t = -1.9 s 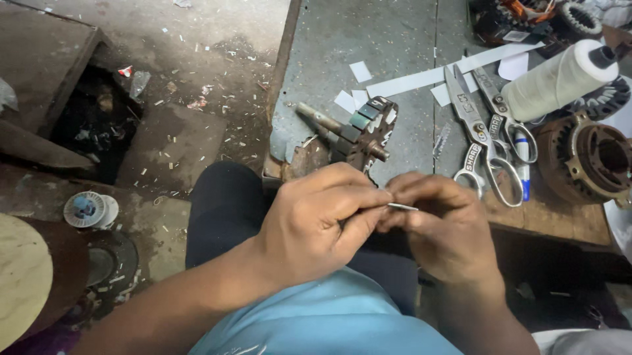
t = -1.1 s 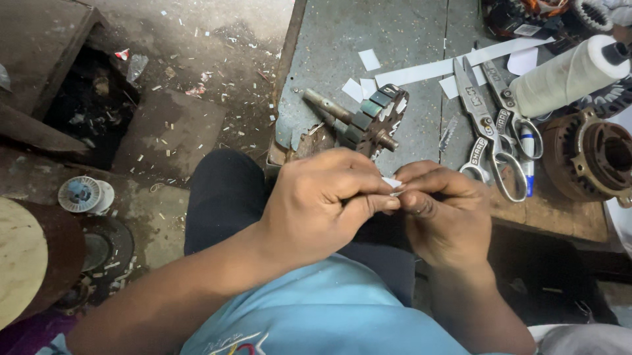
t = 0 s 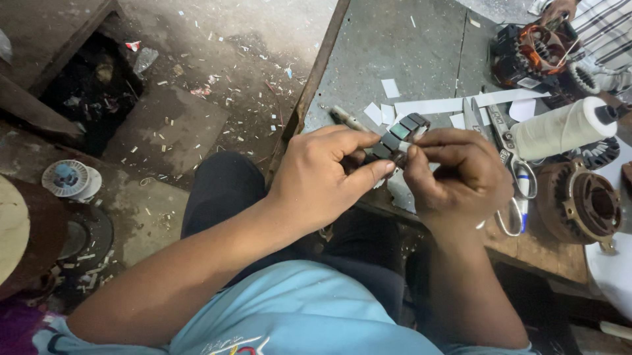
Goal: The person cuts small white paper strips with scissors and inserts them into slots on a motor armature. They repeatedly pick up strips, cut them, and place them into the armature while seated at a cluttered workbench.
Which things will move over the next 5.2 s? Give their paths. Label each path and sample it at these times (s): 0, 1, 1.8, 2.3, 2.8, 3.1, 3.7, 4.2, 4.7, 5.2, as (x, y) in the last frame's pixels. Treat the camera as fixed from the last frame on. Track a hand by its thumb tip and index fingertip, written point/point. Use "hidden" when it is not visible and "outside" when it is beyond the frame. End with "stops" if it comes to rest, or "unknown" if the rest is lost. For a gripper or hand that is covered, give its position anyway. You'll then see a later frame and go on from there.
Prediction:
slotted motor armature with shaft: (399, 141) (398, 146) (391, 167) (408, 153) (408, 153) (408, 153) (408, 153) (408, 153) (408, 153) (394, 150)
small white paper piece: hidden hidden (431, 157) (399, 211) (384, 216) (388, 207) (391, 202) (388, 211) (378, 222) (397, 155)
left hand: (387, 168)/(376, 138) (403, 158)/(379, 134) (374, 166)/(359, 147) (397, 197)/(395, 171) (381, 211)/(389, 200) (379, 210)/(382, 191) (387, 209)/(386, 193) (387, 209)/(390, 200) (368, 213)/(374, 210) (375, 176)/(368, 151)
right hand: (410, 145)/(426, 158) (416, 151)/(438, 144) (420, 186)/(434, 158) (421, 216)/(435, 199) (392, 218)/(396, 203) (399, 218)/(404, 197) (397, 212)/(401, 198) (395, 215)/(399, 204) (375, 238)/(393, 221) (400, 160)/(413, 167)

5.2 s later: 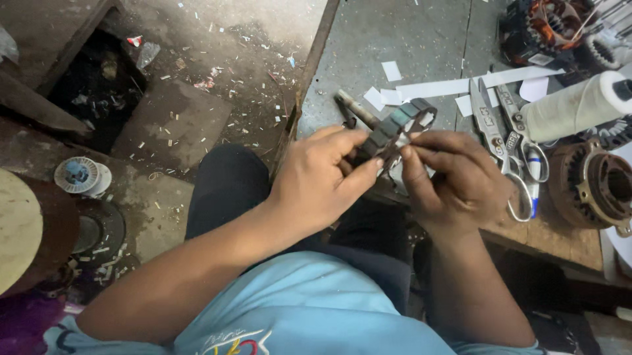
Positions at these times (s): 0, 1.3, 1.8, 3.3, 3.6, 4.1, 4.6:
slotted motor armature with shaft: (397, 135) (397, 135) (373, 163) (393, 142) stops
small white paper piece: hidden hidden (414, 120) (400, 234) (400, 214) (386, 211) (393, 173)
left hand: (379, 163)/(371, 138) (400, 154)/(384, 116) (352, 161)/(343, 142) (385, 233)/(386, 224) (389, 213)/(390, 205) (380, 223)/(379, 214) (372, 193)/(349, 158)
right hand: (405, 146)/(419, 153) (415, 131)/(450, 117) (419, 156)/(422, 123) (396, 242)/(401, 227) (412, 225)/(398, 210) (385, 231)/(387, 221) (399, 185)/(408, 187)

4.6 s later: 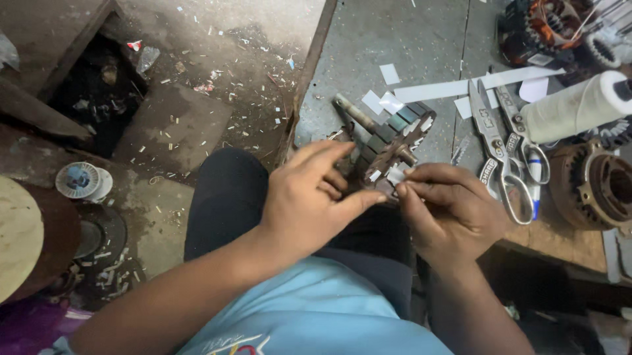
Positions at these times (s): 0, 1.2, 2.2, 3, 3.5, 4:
slotted motor armature with shaft: (395, 146) (393, 128) (360, 150) (386, 136) stops
small white paper piece: (397, 175) (405, 129) hidden hidden hidden hidden
small white paper piece: (390, 103) (390, 103) (398, 100) (430, 183) (357, 186) (342, 197)
left hand: (375, 194)/(353, 160) (382, 158)/(368, 134) (342, 162)/(331, 140) (420, 189)/(424, 166) (338, 187)/(338, 180) (317, 184)/(321, 183)
right hand: (403, 186)/(412, 188) (406, 138)/(418, 127) (422, 137)/(415, 105) (439, 196)/(449, 181) (442, 198)/(455, 165) (423, 199)/(432, 190)

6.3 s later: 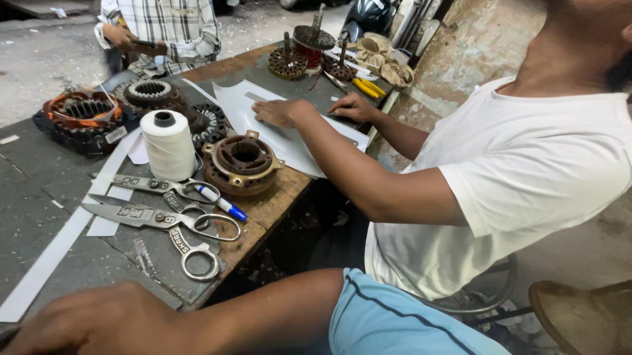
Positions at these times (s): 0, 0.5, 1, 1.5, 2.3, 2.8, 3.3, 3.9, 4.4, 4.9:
slotted motor armature with shaft: hidden hidden hidden (139, 287) outside outside outside stops
small white paper piece: (1, 344) (1, 344) (1, 344) (1, 344) (1, 344) (85, 319) (191, 303) outside outside outside
right hand: outside/(44, 349) outside/(18, 352) outside (125, 313)/(118, 284) (81, 331)/(51, 324) outside/(75, 343) (206, 313)/(190, 309) outside outside outside

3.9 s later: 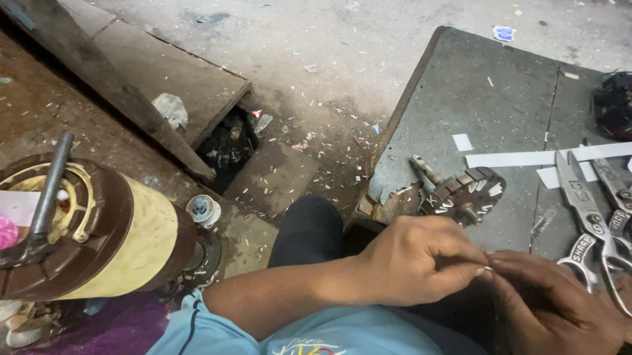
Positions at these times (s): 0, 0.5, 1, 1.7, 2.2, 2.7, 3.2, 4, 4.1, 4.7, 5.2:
large steel scissors: (591, 220) (591, 220) (591, 220) (591, 220) (591, 220) (591, 220) (591, 220) (575, 233) (558, 236) (474, 281) (466, 275)
small white paper piece: (488, 268) (482, 270) (477, 271) (467, 271) (484, 275) (485, 271) (486, 267) (452, 220) (446, 213) (488, 207) (491, 213)
left hand: (477, 273)/(478, 263) (477, 276)/(476, 266) (477, 272)/(463, 265) (451, 278)/(459, 251) (479, 279)/(484, 269) (469, 265)/(460, 258) (477, 267)/(484, 253) (446, 226)/(452, 210) (434, 216)/(442, 203) (489, 214)/(496, 196) (489, 220)/(497, 201)
right hand: (490, 272)/(499, 263) (490, 278)/(491, 270) (486, 279)/(490, 270) (478, 299)/(495, 290) (484, 287)/(489, 276) (477, 285)/(479, 276) (511, 274)/(513, 261) (556, 275)/(583, 268) (567, 283)/(586, 279) (424, 317)/(442, 319) (411, 313)/(439, 309)

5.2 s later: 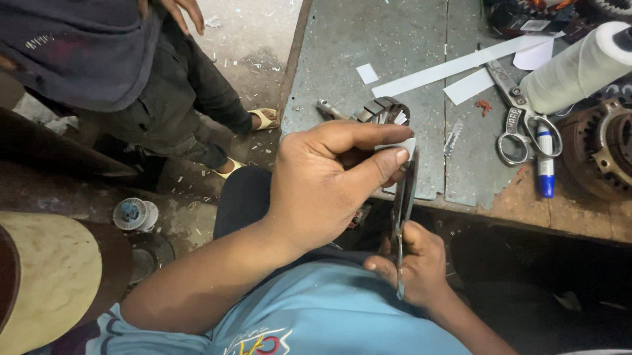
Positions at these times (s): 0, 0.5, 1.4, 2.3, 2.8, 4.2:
large steel scissors: (400, 217) (397, 219) (395, 214) (464, 113) stops
small white paper piece: (399, 149) (398, 150) (383, 152) (369, 176) (375, 187) (396, 198)
left hand: (397, 157)/(403, 133) (397, 157)/(401, 134) (387, 159)/(390, 138) (353, 178)/(361, 162) (362, 186)/(369, 177) (383, 196)/(394, 187)
right hand: (363, 266)/(393, 252) (368, 244)/(391, 247) (380, 245)/(395, 248) (456, 160)/(465, 145) (394, 189)/(397, 177) (415, 197)/(411, 188)

